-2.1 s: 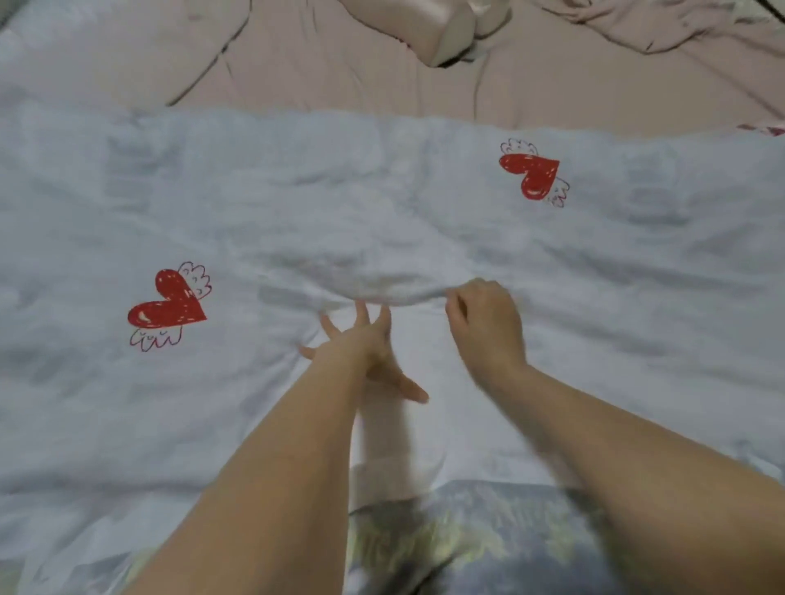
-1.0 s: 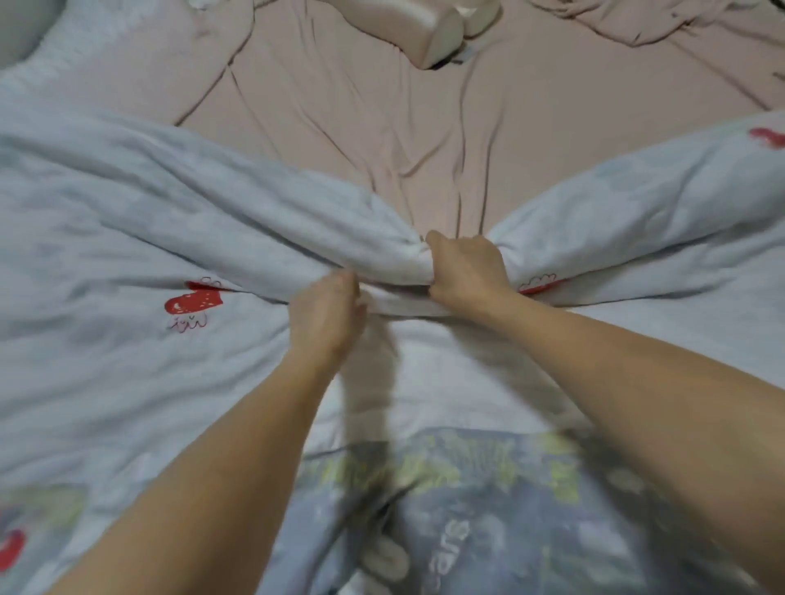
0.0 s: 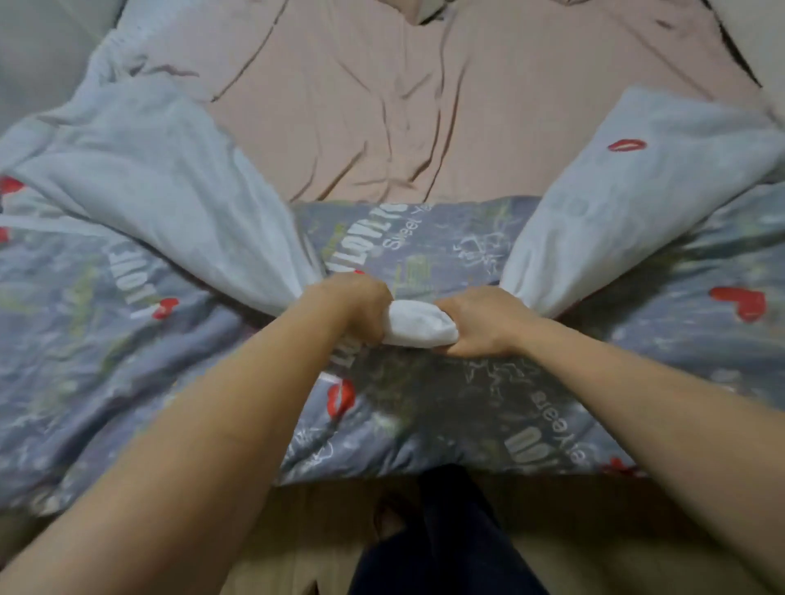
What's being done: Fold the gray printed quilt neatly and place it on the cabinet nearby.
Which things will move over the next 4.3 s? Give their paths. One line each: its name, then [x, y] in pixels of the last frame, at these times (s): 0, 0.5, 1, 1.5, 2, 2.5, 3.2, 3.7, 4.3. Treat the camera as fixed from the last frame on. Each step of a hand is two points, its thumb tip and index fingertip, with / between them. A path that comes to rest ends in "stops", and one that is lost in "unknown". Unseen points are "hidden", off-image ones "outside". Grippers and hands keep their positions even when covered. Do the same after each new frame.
gray printed quilt: [405, 362] [423, 363] [496, 349] [624, 300] [729, 304] [724, 389] outside outside outside
left hand: [376, 342]/[382, 318] [403, 459]/[403, 424] [548, 265]/[511, 245] [636, 210]/[606, 221] outside outside outside outside outside
right hand: [432, 344]/[435, 322] [472, 444]/[452, 414] [611, 272]/[605, 258] [675, 204]/[681, 205] outside outside outside outside outside

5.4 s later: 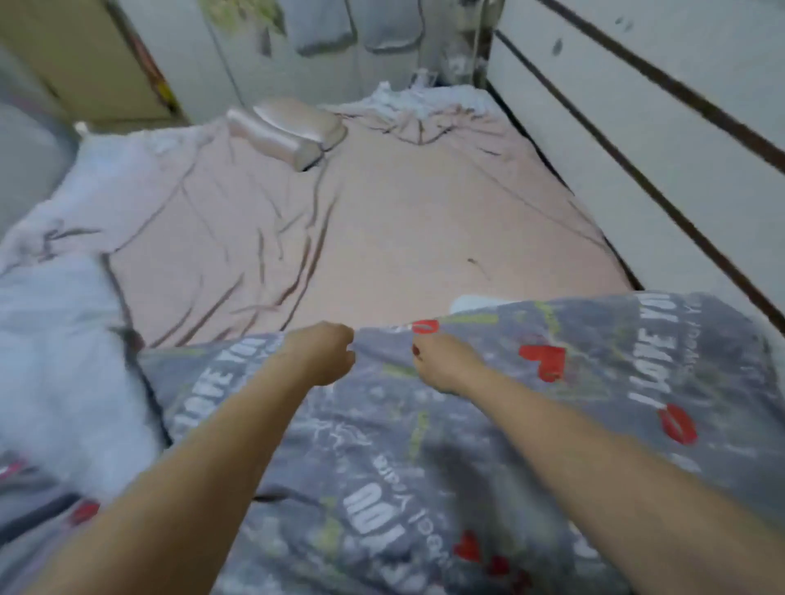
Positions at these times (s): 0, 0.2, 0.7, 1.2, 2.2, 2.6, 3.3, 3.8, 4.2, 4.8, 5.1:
gray printed quilt: [380, 454] [380, 454] [380, 454] [109, 500] [52, 530] outside outside outside outside outside outside
left hand: [352, 345]/[349, 332] [109, 424]/[121, 411] outside outside outside outside outside outside outside outside outside
right hand: [423, 354]/[423, 360] [212, 399]/[217, 412] outside outside/[48, 381] outside outside outside outside outside outside outside

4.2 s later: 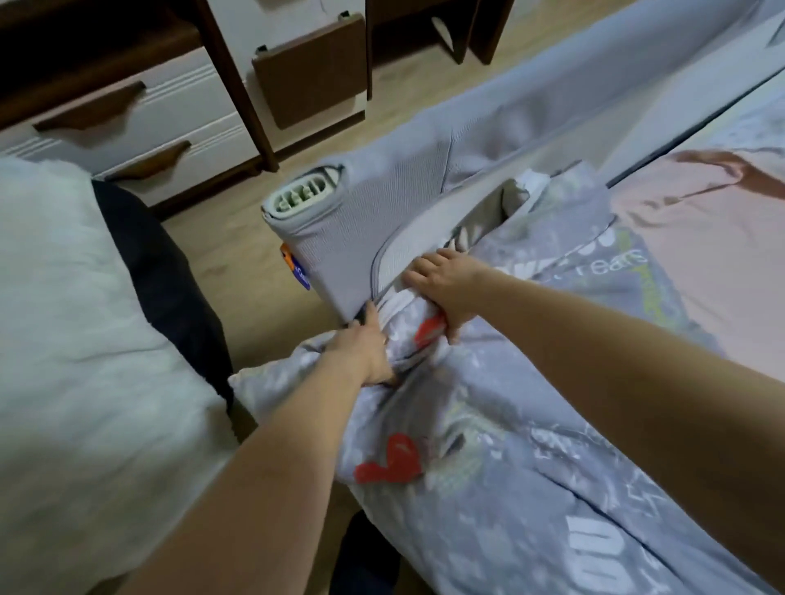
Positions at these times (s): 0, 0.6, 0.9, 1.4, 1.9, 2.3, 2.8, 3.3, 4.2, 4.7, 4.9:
gray printed quilt: [540, 454] [622, 525] outside outside outside [671, 405] [719, 385] [691, 364] outside [692, 514] [650, 487]
left hand: [398, 375]/[366, 295] [487, 450]/[456, 302] outside/[718, 410] outside outside [588, 173]/[579, 167] [650, 148]/[643, 136] [649, 145]/[667, 140] outside [422, 363]/[445, 343] [431, 375]/[475, 362]
right hand: [452, 347]/[406, 274] [554, 406]/[514, 323] outside outside unknown

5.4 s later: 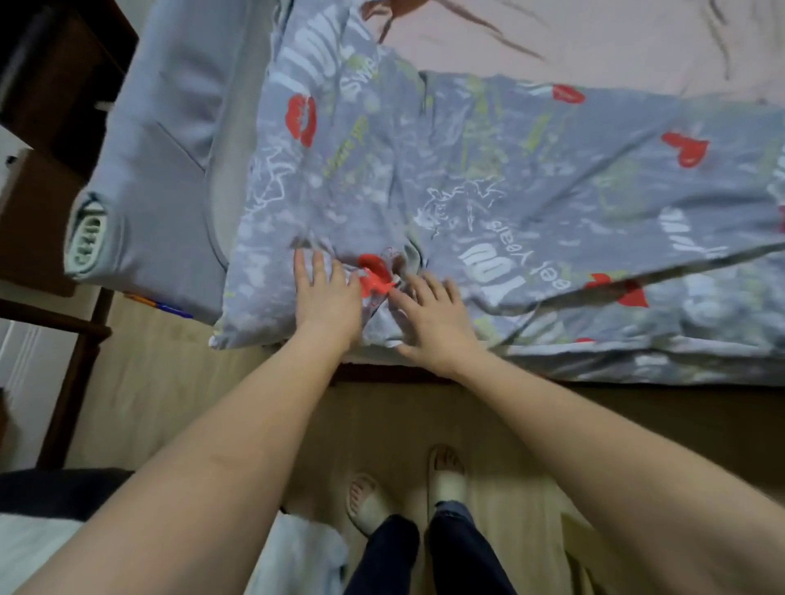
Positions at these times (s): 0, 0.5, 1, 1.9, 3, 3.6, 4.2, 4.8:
gray printed quilt: [552, 221] [500, 220] [497, 213] [757, 142] outside outside outside outside
left hand: [364, 298]/[354, 264] [327, 315]/[328, 295] [303, 246]/[253, 236] [629, 56]/[633, 13] outside outside outside outside
right hand: [400, 347]/[395, 294] [283, 243]/[323, 213] [394, 235]/[387, 203] outside/[552, 24] outside outside outside outside

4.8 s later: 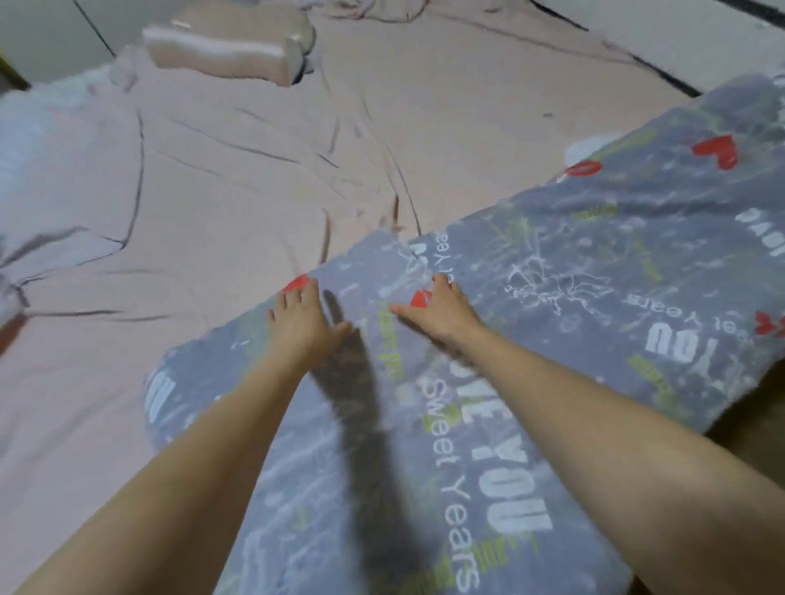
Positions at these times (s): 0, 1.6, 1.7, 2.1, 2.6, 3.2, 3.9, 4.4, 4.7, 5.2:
gray printed quilt: [503, 356] [336, 386] [325, 398] [314, 381] [414, 401] [461, 329] [461, 329] outside outside outside
right hand: [389, 307]/[436, 278] [150, 402]/[177, 362] [160, 384]/[182, 373] [135, 369]/[146, 353] [381, 366]/[389, 329] outside outside outside outside outside

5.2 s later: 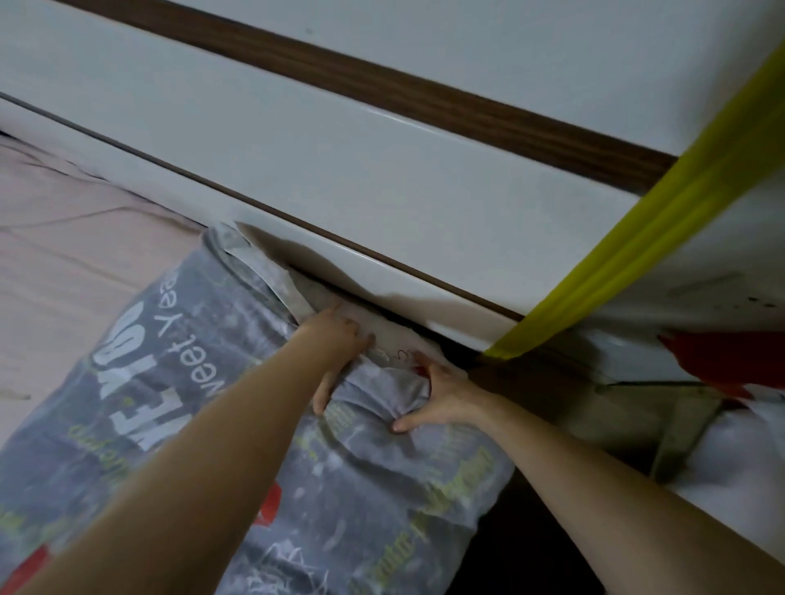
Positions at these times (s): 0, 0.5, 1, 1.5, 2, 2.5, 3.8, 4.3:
gray printed quilt: [282, 466] [284, 454] [248, 503] outside outside hidden outside outside
left hand: [320, 409]/[365, 335] [313, 381]/[360, 309] [327, 382]/[356, 351] [91, 565]/[88, 495] [115, 452]/[119, 438] unknown
right hand: [391, 425]/[419, 349] [390, 394]/[411, 362] [384, 486]/[398, 393] [190, 527]/[257, 392] [172, 321]/[216, 306] outside outside outside

